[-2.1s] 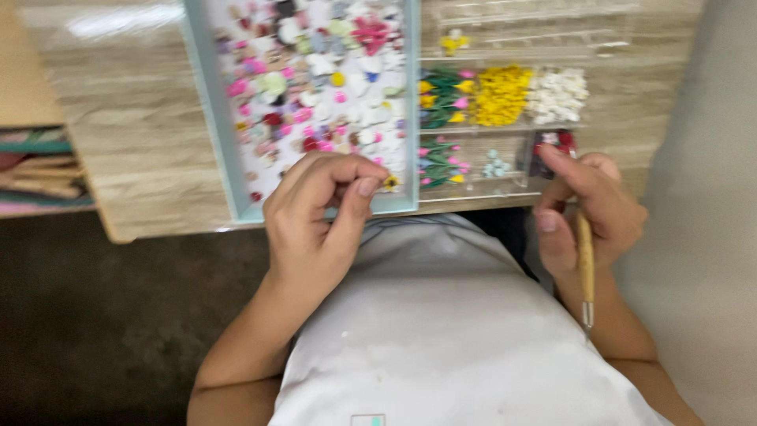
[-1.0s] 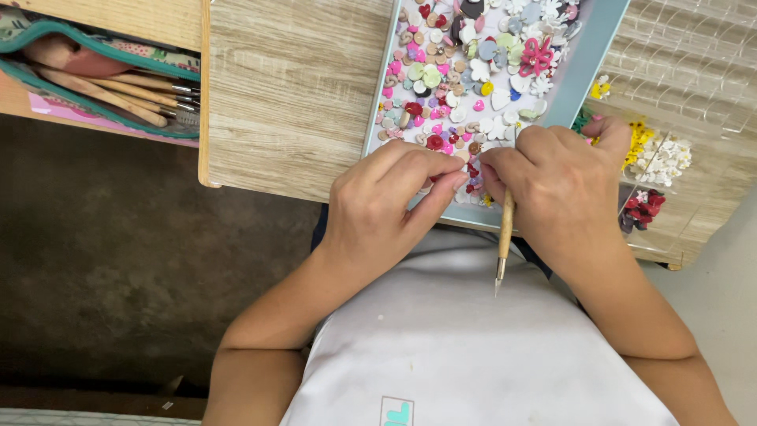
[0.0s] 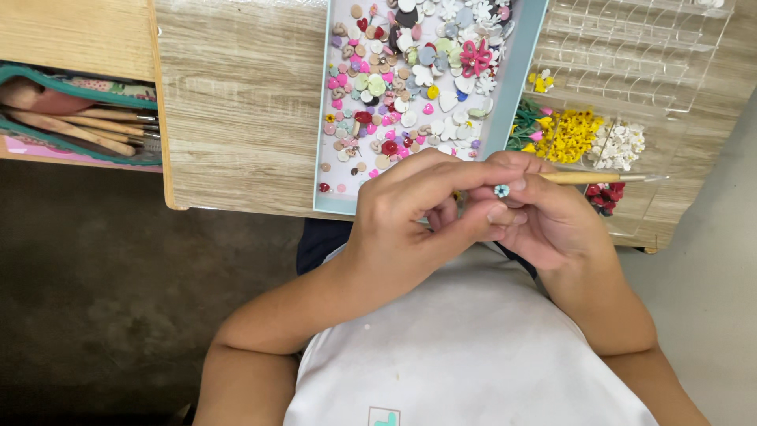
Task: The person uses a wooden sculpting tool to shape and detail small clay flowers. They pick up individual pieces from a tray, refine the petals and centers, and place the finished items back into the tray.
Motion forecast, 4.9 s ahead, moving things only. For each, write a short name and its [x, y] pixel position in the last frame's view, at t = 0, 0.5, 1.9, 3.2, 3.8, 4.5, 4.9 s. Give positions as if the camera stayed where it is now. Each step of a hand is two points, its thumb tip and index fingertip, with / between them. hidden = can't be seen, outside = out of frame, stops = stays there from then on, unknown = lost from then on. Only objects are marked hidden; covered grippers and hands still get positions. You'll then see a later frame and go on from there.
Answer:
wooden sculpting tool with metal tips: [568, 178] [562, 175] [511, 244] [439, 187] [476, 156] [601, 228] [609, 225]
small light blue clay flower: hidden hidden hidden [369, 186] [447, 163] hidden hidden
left hand: [494, 205]/[505, 174] [497, 200]/[511, 171] [344, 142]/[348, 128] [318, 147]/[328, 135] [377, 158]/[386, 146] [438, 157]/[442, 149] [438, 156]/[437, 150]
right hand: [505, 186]/[511, 192] [513, 184]/[506, 186] [453, 205]/[452, 179] [377, 180]/[380, 170] [438, 164]/[439, 166] [577, 195]/[575, 190] [584, 188]/[577, 176]

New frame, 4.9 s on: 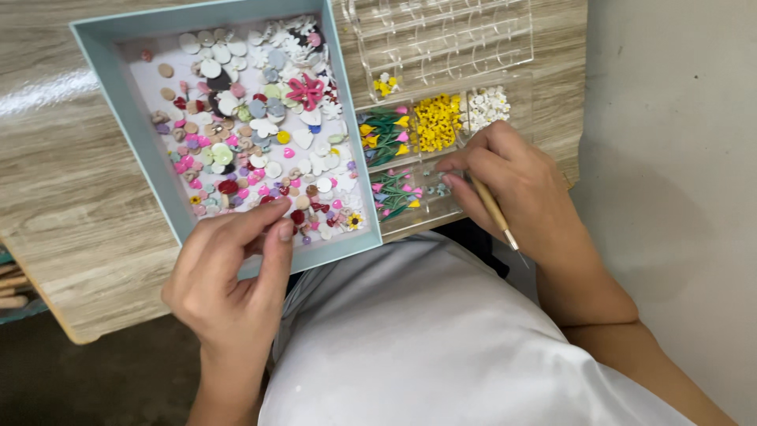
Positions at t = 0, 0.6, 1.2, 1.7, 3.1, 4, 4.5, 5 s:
wooden sculpting tool with metal tips: [487, 201] [342, 193] [296, 177] [325, 201] [334, 245] [260, 174] [295, 234] [338, 241]
small light blue clay flower: hidden hidden hidden hidden [256, 255] [198, 232] [184, 227] [233, 234]
small light blue clay flower: hidden hidden hidden hidden hidden hidden [224, 202] [259, 231]
left hand: [280, 216]/[280, 208] [168, 232]/[164, 221] [198, 216]/[189, 204] [240, 239]/[213, 222] [251, 266]/[253, 246] [182, 238]/[213, 213] [185, 243]/[207, 209] [240, 245]/[253, 222]
right hand: [453, 175]/[442, 166] [291, 166]/[272, 163] [262, 152]/[268, 152] [265, 207]/[267, 200] [266, 257]/[260, 237] [226, 144]/[234, 144] [230, 210]/[246, 196] [270, 233]/[282, 212]

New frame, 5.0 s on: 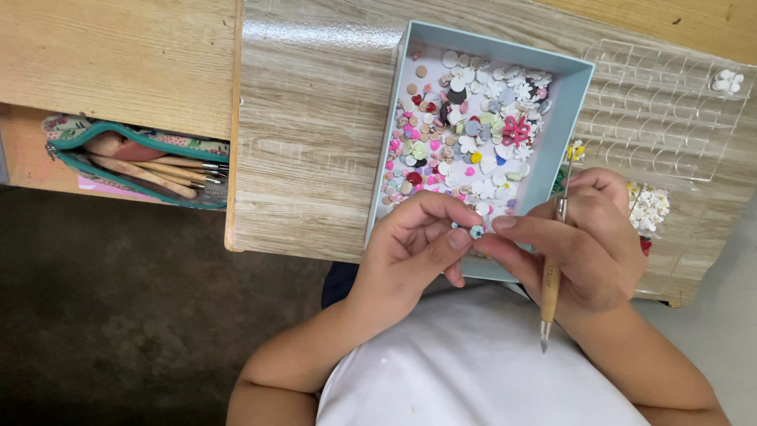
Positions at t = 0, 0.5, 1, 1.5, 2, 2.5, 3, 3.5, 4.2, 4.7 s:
wooden sculpting tool with metal tips: [552, 270] [526, 232] [447, 194] [490, 180] [491, 198] [484, 200] [431, 213] [492, 190] [553, 242] [723, 308]
small light blue clay flower: [455, 225] hidden hidden hidden hidden [375, 213] [362, 213] [396, 219] hidden hidden
small light blue clay flower: [477, 232] [390, 224] [376, 199] [381, 201] [423, 213] [384, 210] [369, 208] [406, 214] hidden hidden
small light blue clay flower: hidden hidden hidden [428, 176] [449, 203] [394, 207] [378, 204] [417, 210] [504, 239] hidden
small light blue clay flower: hidden hidden hidden hidden hidden hidden hidden [447, 195] [509, 236] hidden
left hand: [463, 237]/[472, 222] [380, 223]/[388, 216] [366, 202]/[370, 194] [373, 206]/[377, 197] [416, 218]/[431, 193] [392, 212]/[399, 199] [378, 212]/[378, 192] [420, 218]/[413, 197] [496, 241]/[500, 227] [635, 274]/[647, 265]
right hand: [480, 237]/[508, 225] [467, 187]/[481, 185] [420, 164]/[433, 163] [436, 168]/[431, 173] [453, 203]/[432, 198] [431, 176]/[425, 166] [405, 187]/[407, 185] [442, 190]/[431, 194] [512, 218]/[500, 228] [696, 258]/[682, 244]

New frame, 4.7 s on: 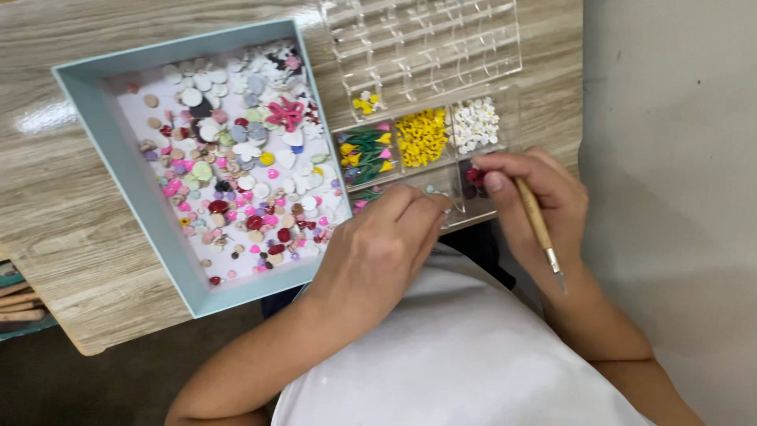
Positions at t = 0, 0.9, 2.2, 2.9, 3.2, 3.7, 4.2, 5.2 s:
wooden sculpting tool with metal tips: [533, 213] [403, 249] [233, 208] [251, 229] [234, 233] [232, 232] [233, 207] [221, 216]
small light blue clay flower: hidden hidden [172, 250] [110, 252] [122, 247] [118, 250] [133, 263] [116, 257]
small light blue clay flower: hidden hidden hidden hidden hidden hidden [205, 225] [123, 254]
left hand: [439, 217]/[446, 203] [218, 252]/[210, 226] [132, 277]/[114, 251] [121, 256]/[97, 244] [135, 258]/[115, 237] [130, 259]/[110, 238] [149, 271]/[126, 251] [125, 262]/[127, 245]
right hand: [491, 172]/[479, 162] [349, 216]/[338, 209] [210, 236]/[210, 237] [210, 227]/[222, 211] [196, 225]/[211, 212] [197, 219]/[190, 215] [205, 228]/[206, 231] [177, 202]/[187, 196]

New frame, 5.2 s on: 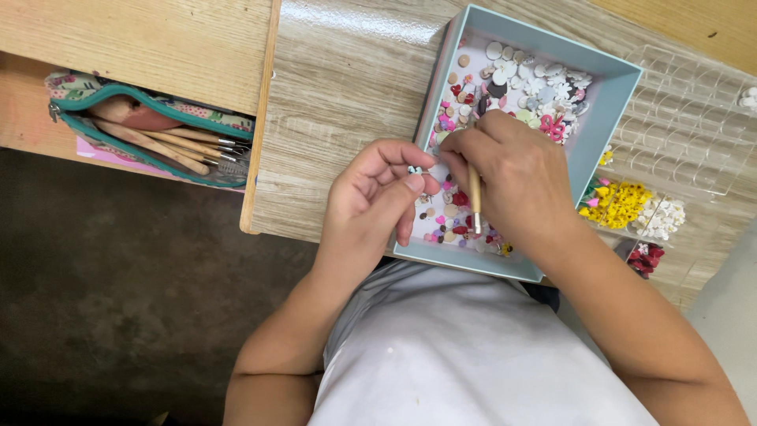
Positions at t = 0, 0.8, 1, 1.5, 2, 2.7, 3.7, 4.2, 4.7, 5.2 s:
wooden sculpting tool with metal tips: [474, 180] [541, 192] [523, 178] [459, 155] [485, 144] [580, 187] [679, 200] outside outside outside
small light blue clay flower: [412, 169] [451, 193] [403, 178] hidden hidden hidden hidden hidden hidden hidden
small light blue clay flower: [419, 170] [465, 193] [413, 180] hidden hidden hidden hidden hidden hidden hidden
small light blue clay flower: hidden [476, 196] [424, 182] hidden hidden hidden hidden hidden hidden hidden
left hand: [419, 178]/[426, 165] [482, 208]/[472, 182] [429, 190]/[423, 176] [393, 148]/[406, 182] [396, 154]/[417, 180] [525, 211]/[521, 164] [411, 160]/[426, 183] [599, 254]/[601, 258] [641, 265]/[637, 269] [588, 267]/[594, 274]
right hand: [446, 149]/[454, 148] [481, 185]/[477, 191] [472, 158]/[465, 147] [445, 130]/[452, 131] [440, 124]/[447, 116] [510, 180]/[501, 190] [632, 150]/[624, 145] outside/[750, 198] outside [746, 234]/[730, 218]

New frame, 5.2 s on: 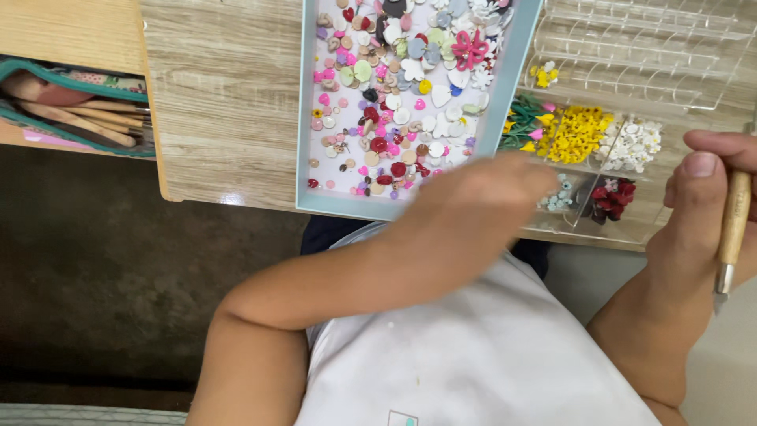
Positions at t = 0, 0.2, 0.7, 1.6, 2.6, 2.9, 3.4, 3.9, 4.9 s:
wooden sculpting tool with metal tips: [736, 213] [707, 210] [624, 218] [577, 219] [679, 228] [530, 229] [448, 192] [483, 202] [462, 208]
small pink clay flower with yellow center: hidden hidden hidden hidden hidden hidden hidden [438, 211] [373, 180]
left hand: [505, 213]/[514, 221] [405, 154]/[412, 154] [392, 176]/[379, 174] [326, 146]/[324, 142] [347, 150]/[348, 145] [340, 144]/[348, 137] [341, 144]/[343, 138] [417, 224]/[416, 203] [377, 190]/[383, 160]
right hand: [703, 158]/[693, 141] [676, 150]/[668, 140] [581, 157]/[576, 151] [535, 166]/[530, 158] [634, 170]/[639, 155] [478, 189]/[489, 179] [432, 162]/[430, 167] [435, 207]/[439, 207] [435, 183]/[435, 179]

